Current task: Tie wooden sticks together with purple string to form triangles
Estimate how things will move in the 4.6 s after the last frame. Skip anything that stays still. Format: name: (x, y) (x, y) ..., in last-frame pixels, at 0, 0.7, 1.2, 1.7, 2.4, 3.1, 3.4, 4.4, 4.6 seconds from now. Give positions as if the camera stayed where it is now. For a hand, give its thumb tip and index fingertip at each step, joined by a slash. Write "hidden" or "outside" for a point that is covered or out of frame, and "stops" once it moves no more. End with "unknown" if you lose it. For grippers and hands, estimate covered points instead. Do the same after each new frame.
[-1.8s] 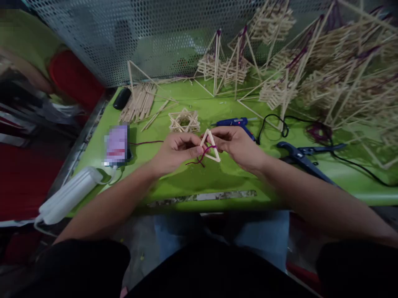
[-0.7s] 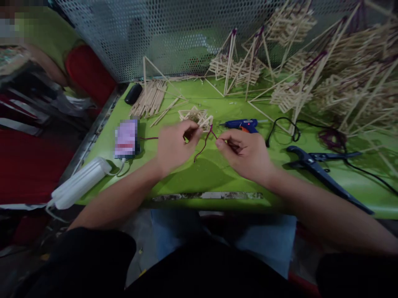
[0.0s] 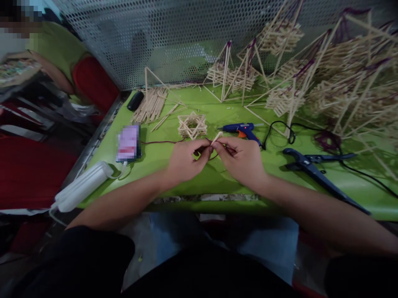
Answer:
small wooden stick triangle: (216, 139) (217, 141) (215, 143) (211, 149) (211, 163) stops
left hand: (211, 149)/(212, 153) (213, 144)/(212, 144) (211, 146)/(206, 147) (212, 152)/(209, 149) (216, 150)/(210, 147) (218, 153)/(209, 149) (218, 152)/(209, 149) (216, 155)/(205, 150) (213, 153)/(205, 151)
right hand: (214, 144)/(212, 152) (211, 147)/(213, 153) (210, 148)/(218, 156) (205, 151)/(221, 159) (216, 146)/(216, 150) (214, 152)/(215, 154) (215, 151)/(212, 154) (213, 150)/(214, 155) (208, 156)/(214, 157)

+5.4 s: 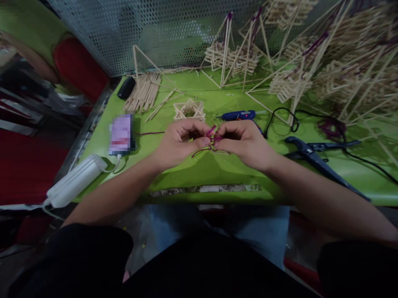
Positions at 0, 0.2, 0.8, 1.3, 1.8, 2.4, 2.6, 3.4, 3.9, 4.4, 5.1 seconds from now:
small wooden stick triangle: (213, 144) (218, 150) (217, 154) (213, 148) (210, 151) (210, 147) (210, 147) (207, 150) (213, 148) (217, 146) (221, 137)
left hand: (215, 145)/(210, 136) (216, 151)/(209, 144) (218, 151)/(209, 141) (211, 143)/(208, 134) (208, 141)/(208, 135) (211, 140)/(207, 137) (209, 142)/(208, 137) (211, 137)/(200, 127) (210, 142)/(206, 134) (211, 142)/(205, 134) (209, 145)/(206, 136)
right hand: (210, 145)/(220, 148) (209, 145)/(219, 147) (210, 149)/(219, 149) (208, 146)/(216, 140) (208, 142)/(211, 145) (206, 149)/(211, 147) (204, 149)/(211, 145) (208, 148)/(215, 142) (210, 139)/(214, 137) (214, 132)/(214, 133) (219, 124)/(219, 128)

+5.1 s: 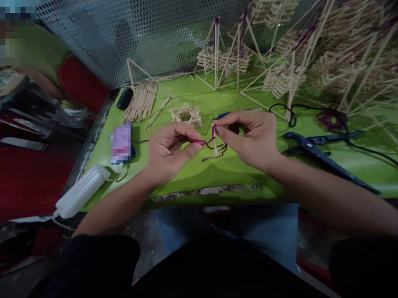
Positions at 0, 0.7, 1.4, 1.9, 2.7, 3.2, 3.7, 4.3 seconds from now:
left hand: (203, 148)/(199, 139) (213, 148)/(205, 149) (210, 147)/(204, 150) (211, 151)/(205, 154) (211, 147)/(207, 151) (208, 144)/(206, 149) (206, 143)/(203, 148) (201, 143)/(201, 143)
right hand: (212, 126)/(213, 130) (208, 133)/(210, 127) (210, 141)/(200, 134) (206, 142)/(208, 145) (204, 146)/(208, 128) (205, 144)/(208, 133) (205, 143)/(211, 137) (207, 139)/(211, 134)

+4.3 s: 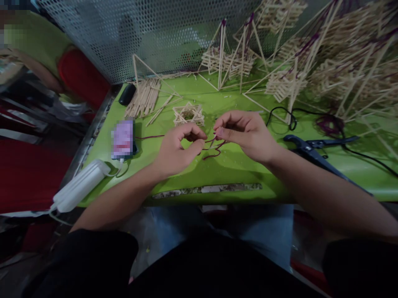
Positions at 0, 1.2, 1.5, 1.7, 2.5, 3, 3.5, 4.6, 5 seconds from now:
small wooden stick triangle: (216, 140) (216, 143) (217, 142) (218, 144) (206, 131) (206, 127) (204, 124) (210, 133) (209, 132)
short purple string: (215, 147) (213, 150) (215, 149) (215, 149) (209, 139) stops
left hand: (205, 141)/(204, 141) (212, 141)/(207, 143) (218, 143)/(209, 143) (219, 146)/(211, 145) (210, 141)/(203, 135) (210, 139)/(205, 136) (206, 137)/(209, 136) (212, 145)/(204, 134) (214, 140)/(208, 131)
right hand: (212, 137)/(215, 132) (211, 140)/(214, 136) (207, 140)/(212, 134) (205, 137)/(212, 134) (214, 144)/(216, 148) (222, 150)/(225, 149) (218, 141)/(224, 141) (216, 141)/(219, 142) (214, 146)/(214, 146)

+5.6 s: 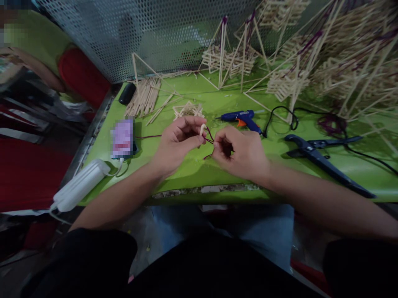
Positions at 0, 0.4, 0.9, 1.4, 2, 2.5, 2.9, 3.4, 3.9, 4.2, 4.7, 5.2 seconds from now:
left hand: (208, 140)/(205, 125) (210, 143)/(203, 130) (209, 137)/(204, 127) (208, 141)/(207, 124) (216, 146)/(205, 131) (213, 147)/(206, 131) (211, 143)/(205, 133) (214, 146)/(205, 134) (207, 142)/(203, 134) (210, 148)/(207, 130) (213, 152)/(210, 122) (215, 155)/(217, 132)
right hand: (216, 147)/(216, 147) (213, 149)/(216, 151) (215, 151)/(216, 151) (215, 149)/(215, 152) (216, 145)/(210, 142) (210, 144)/(209, 144) (212, 151)/(209, 153) (213, 143)/(209, 144) (218, 147)/(221, 149) (213, 152)/(215, 154) (212, 149)/(213, 152) (224, 133)/(225, 139)

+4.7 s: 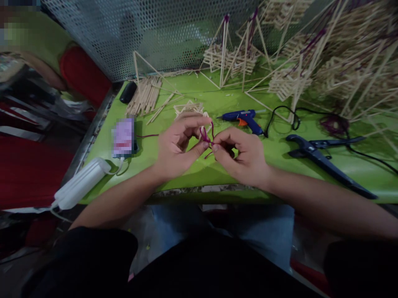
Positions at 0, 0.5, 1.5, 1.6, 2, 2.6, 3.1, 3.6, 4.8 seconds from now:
small wooden stick triangle: (205, 124) (208, 134) (208, 129) (209, 129) (214, 133) (216, 138) (217, 136) (218, 139) (224, 138)
short purple string: (209, 141) (211, 143) (213, 138) (213, 137) (216, 148) (213, 153) (213, 152) (209, 150) (204, 154)
left hand: (214, 151)/(212, 121) (216, 154)/(218, 131) (211, 144)/(209, 129) (209, 140)/(209, 127) (213, 140)/(211, 133) (214, 143)/(209, 140) (212, 141)/(211, 141) (214, 143)/(206, 137) (210, 141)/(201, 140)
right hand: (213, 148)/(214, 151) (225, 133)/(226, 138) (225, 140)/(228, 143) (224, 138)/(230, 141) (220, 146)/(215, 124) (212, 143)/(214, 137) (213, 146)/(207, 131) (213, 145)/(207, 138) (218, 138)/(219, 128)

